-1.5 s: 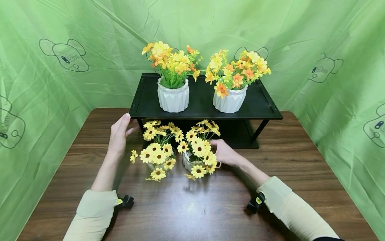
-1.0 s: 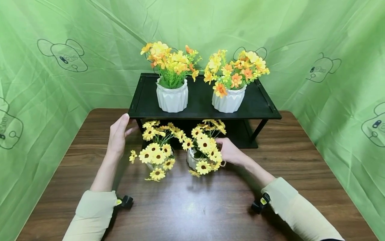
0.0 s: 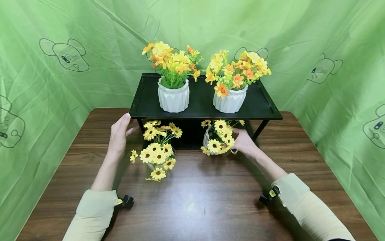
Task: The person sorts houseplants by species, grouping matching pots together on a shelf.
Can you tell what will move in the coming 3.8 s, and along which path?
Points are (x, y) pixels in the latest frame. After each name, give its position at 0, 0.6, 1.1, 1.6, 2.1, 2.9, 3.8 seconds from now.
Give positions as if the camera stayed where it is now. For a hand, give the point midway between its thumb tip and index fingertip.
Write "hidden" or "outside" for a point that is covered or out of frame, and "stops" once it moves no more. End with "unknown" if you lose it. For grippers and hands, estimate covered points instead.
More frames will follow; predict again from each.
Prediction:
right hand: (224, 139) (227, 130) (227, 130) (225, 129) (223, 129) (223, 129) (229, 133)

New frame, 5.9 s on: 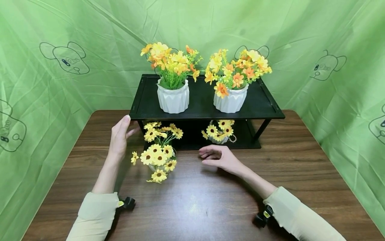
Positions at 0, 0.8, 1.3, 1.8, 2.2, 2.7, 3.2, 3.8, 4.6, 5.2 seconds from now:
small white pot of yellow daisies: (159, 154) (159, 154) (159, 154) (159, 154) (159, 154) (159, 153) (163, 151) (169, 141) (173, 136) (174, 133)
right hand: (200, 157) (178, 155) (170, 155) (167, 154) (165, 155) (166, 156) (169, 152) (175, 143) (178, 135) (179, 129)

